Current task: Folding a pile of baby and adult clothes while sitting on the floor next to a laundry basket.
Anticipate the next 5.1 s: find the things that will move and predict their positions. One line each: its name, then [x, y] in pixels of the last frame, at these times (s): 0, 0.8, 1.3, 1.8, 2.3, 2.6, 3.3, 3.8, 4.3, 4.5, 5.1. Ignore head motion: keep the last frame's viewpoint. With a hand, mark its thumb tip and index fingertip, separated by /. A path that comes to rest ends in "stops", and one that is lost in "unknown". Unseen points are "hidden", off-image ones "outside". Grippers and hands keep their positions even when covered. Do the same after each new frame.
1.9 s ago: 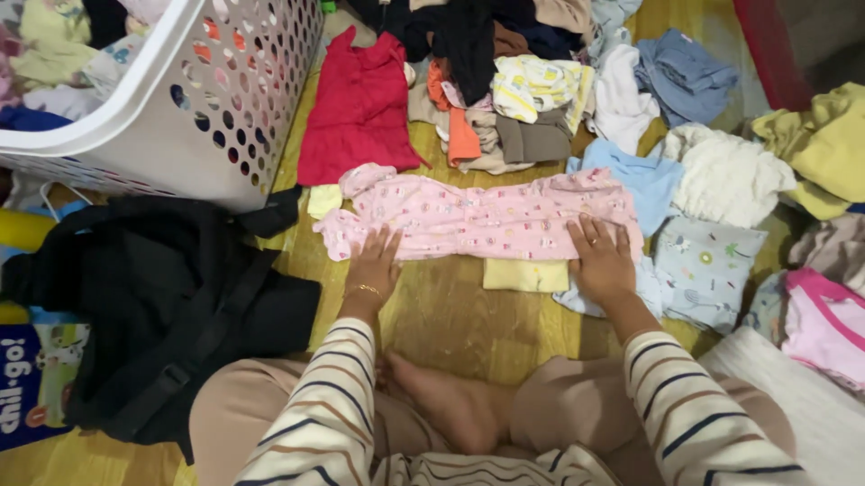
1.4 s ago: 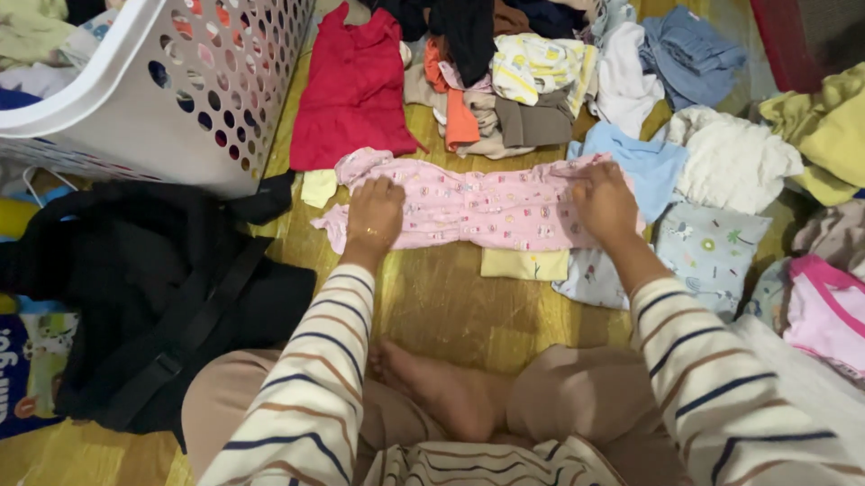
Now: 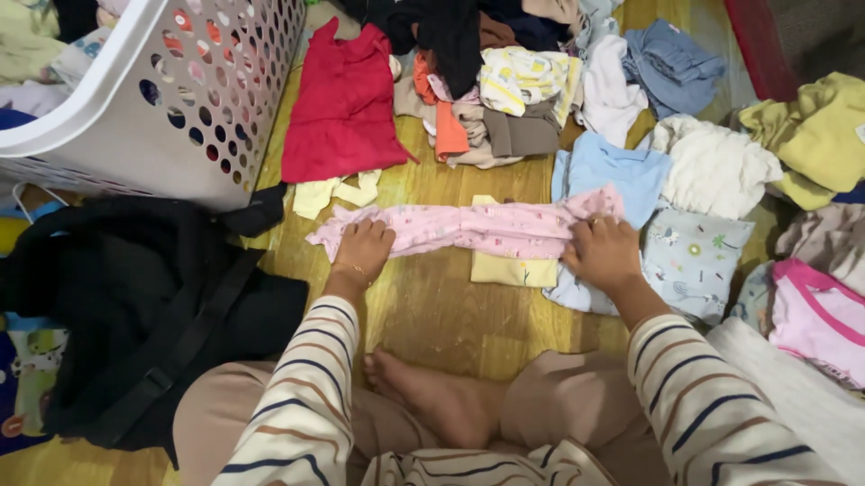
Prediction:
pink printed baby garment: [473, 227] [469, 229] [467, 231] [470, 233] [471, 233] [464, 229] [438, 232] [420, 228] [376, 220] [368, 221] [446, 190]
left hand: [382, 248]/[386, 238] [394, 245]/[359, 208] [398, 253]/[357, 210] [398, 254]/[357, 209] [417, 241]/[401, 202] [490, 282]/[482, 234] [469, 273]/[482, 239] [510, 280]/[473, 225] [357, 234]/[331, 225] [346, 243]/[312, 236] [417, 222]/[418, 206]
right hand: [569, 247]/[577, 231] [567, 208]/[636, 183] [447, 237]/[453, 203] [559, 230]/[567, 202] [603, 230]/[622, 218] [578, 216]/[601, 203] [523, 219]/[518, 211] [485, 217]/[494, 218] [399, 242]/[390, 219] [393, 259]/[377, 227] [473, 169]/[434, 202]

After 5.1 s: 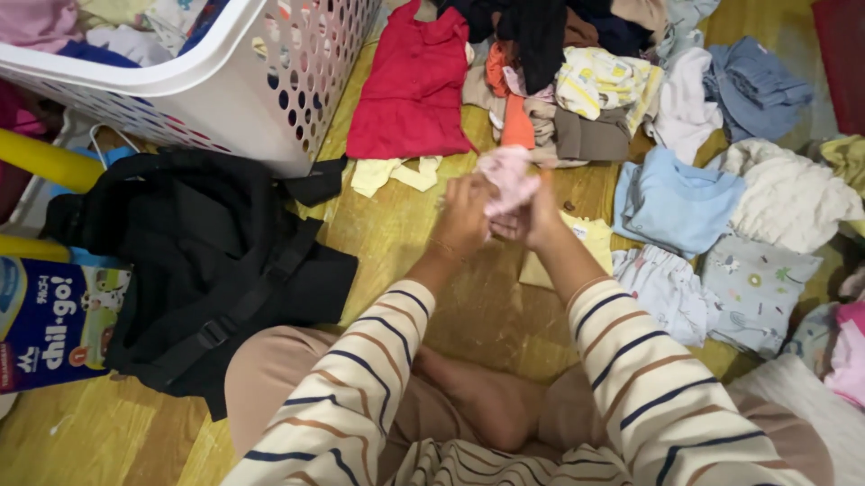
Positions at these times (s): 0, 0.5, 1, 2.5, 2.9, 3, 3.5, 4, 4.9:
pink printed baby garment: [507, 180] [515, 224] [507, 215] stops
pink printed baby garment: [515, 81] [515, 81] [515, 81] [546, 62] [579, 31] [605, 13] [597, 59] [544, 117] [520, 245]
left hand: [483, 207]/[487, 190] [488, 234]/[481, 206] [496, 257]/[502, 222] [534, 56]/[531, 48] outside outside outside outside [420, 158]/[409, 157]
right hand: [542, 161]/[494, 189] [525, 229]/[526, 211] [506, 253]/[511, 216] [569, 97]/[577, 80] [547, 103]/[578, 71] [553, 105]/[589, 67] [649, 62]/[647, 65] [655, 144]/[654, 142] [653, 213]/[648, 210]

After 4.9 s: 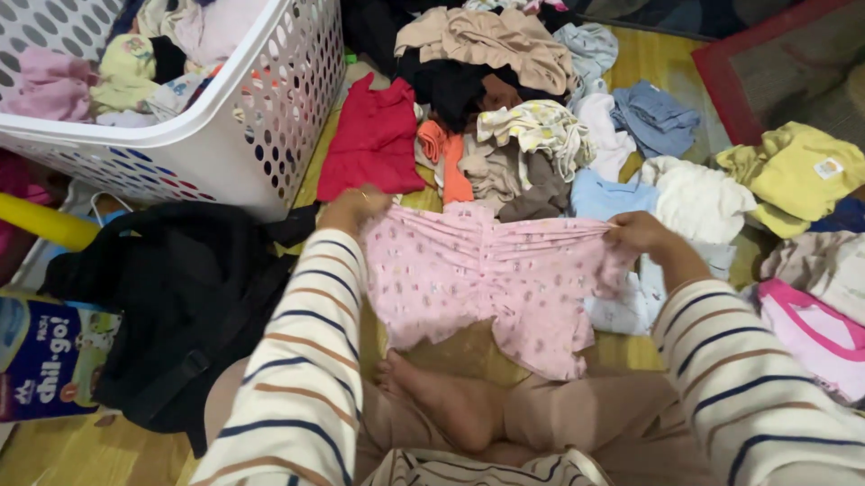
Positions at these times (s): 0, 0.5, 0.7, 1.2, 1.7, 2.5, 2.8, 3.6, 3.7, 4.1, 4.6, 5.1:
pink printed baby garment: [489, 274] [499, 245] [502, 230] [496, 246] [496, 244] [493, 236] [495, 235] [495, 240] [494, 241] [511, 241] [514, 234] [512, 244]
left hand: [389, 203]/[380, 204] [389, 179]/[384, 161] [389, 165]/[386, 152] [381, 218]/[381, 213] [464, 270]/[463, 245] [443, 257]/[453, 237] [416, 243]/[419, 243] [444, 271]/[435, 263] [433, 278]/[424, 276] [417, 238]/[416, 234] [420, 214]/[416, 195] [433, 203]/[433, 203]
right hand: [605, 234]/[601, 232] [616, 200]/[622, 193] [620, 200]/[630, 185] [590, 265]/[600, 250] [510, 307]/[541, 303] [567, 259]/[562, 256] [589, 253]/[591, 252] [591, 258]/[587, 260] [596, 262]/[589, 262] [600, 247]/[597, 245] [592, 236]/[613, 233] [598, 247]/[606, 251]

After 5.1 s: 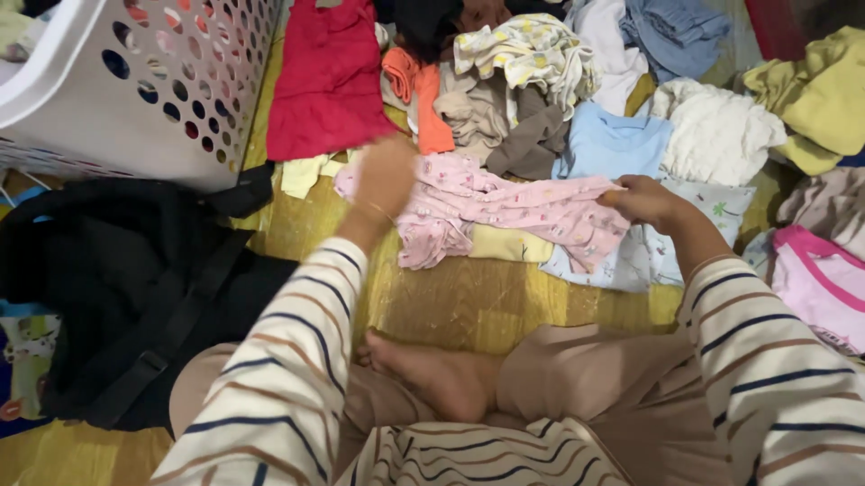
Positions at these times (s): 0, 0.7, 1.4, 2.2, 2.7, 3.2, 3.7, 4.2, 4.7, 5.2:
pink printed baby garment: [500, 201] [439, 184] [429, 174] [393, 181] [449, 123] [455, 187] [445, 187] [449, 200] [450, 201] [434, 201]
left hand: [405, 161]/[405, 160] [505, 203]/[485, 160] [483, 168]/[469, 166] [360, 172]/[357, 173] [443, 167]/[457, 150] [422, 180]/[401, 163] [448, 196]/[421, 183] [430, 212]/[418, 179] [425, 212]/[423, 177] [378, 101]/[386, 110]
right hand: [598, 199]/[606, 202] [510, 156]/[505, 175] [486, 155]/[492, 151] [416, 163]/[424, 151] [497, 86]/[440, 123] [470, 184]/[466, 152] [453, 190]/[464, 140] [429, 212]/[434, 166] [426, 211]/[433, 164] [518, 106]/[503, 117]

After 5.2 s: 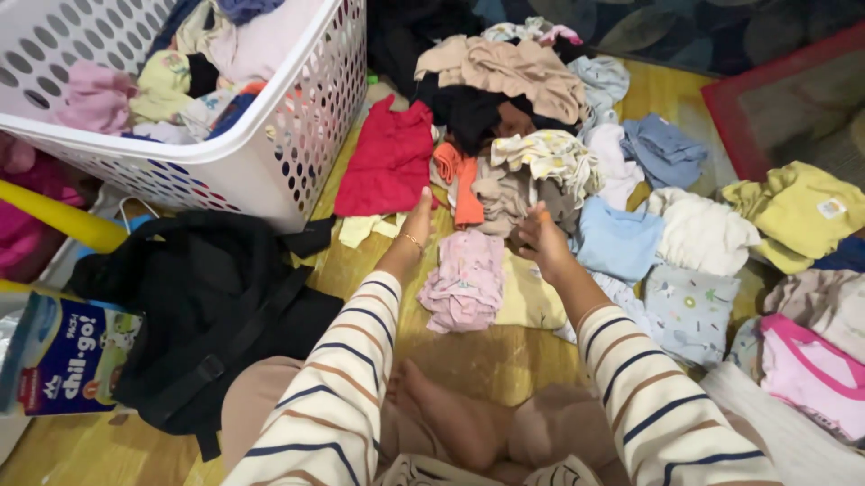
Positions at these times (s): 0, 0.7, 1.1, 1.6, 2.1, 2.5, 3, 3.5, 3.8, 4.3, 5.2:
beige baby shorts: [527, 77] [527, 77] [527, 77] outside outside [485, 10] [372, 189] [367, 174] [377, 190] [373, 181] [392, 277]
left hand: [426, 188]/[429, 196] [425, 179]/[431, 187] [430, 122]/[431, 129] [480, 73]/[480, 75] [471, 100]/[470, 110] [471, 126]/[474, 135] [385, 222]/[378, 202] [411, 236]/[410, 208] [399, 207]/[400, 205] [380, 127]/[369, 127] [434, 122]/[431, 115]
right hand: [540, 205]/[526, 212] [529, 188]/[508, 196] [525, 108]/[507, 119] [564, 94]/[561, 96] [559, 96]/[558, 99] [470, 140]/[459, 134] [448, 225]/[459, 206] [426, 237]/[423, 216] [443, 218]/[442, 200] [445, 195]/[448, 186] [458, 222]/[451, 211]

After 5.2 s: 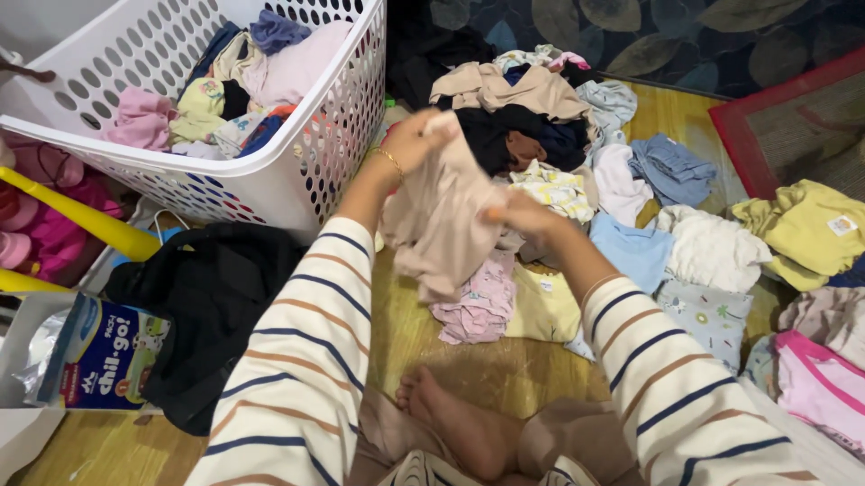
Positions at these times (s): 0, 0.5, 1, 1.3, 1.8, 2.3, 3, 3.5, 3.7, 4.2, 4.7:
beige baby shorts: [443, 209] [495, 196] [508, 200] [500, 193] [538, 219] [558, 316] [561, 299] [567, 324] [567, 333] [554, 348] [576, 236]
left hand: [456, 133]/[452, 128] [461, 134]/[444, 136] [514, 125]/[494, 118] [521, 136]/[510, 116] [545, 174]/[556, 166] [559, 252]/[557, 249] [546, 232]/[547, 227] [538, 301]/[544, 290] [533, 329]/[544, 321] [543, 313]/[542, 303] [532, 250]/[518, 251]
right hand: [476, 230]/[470, 220] [551, 152]/[552, 154] [534, 132]/[530, 137] [545, 137]/[534, 131] [576, 192]/[563, 183] [589, 271]/[579, 263] [588, 259]/[588, 252] [592, 297]/[590, 306] [575, 328]/[578, 329] [554, 330]/[554, 305] [580, 249]/[579, 237]

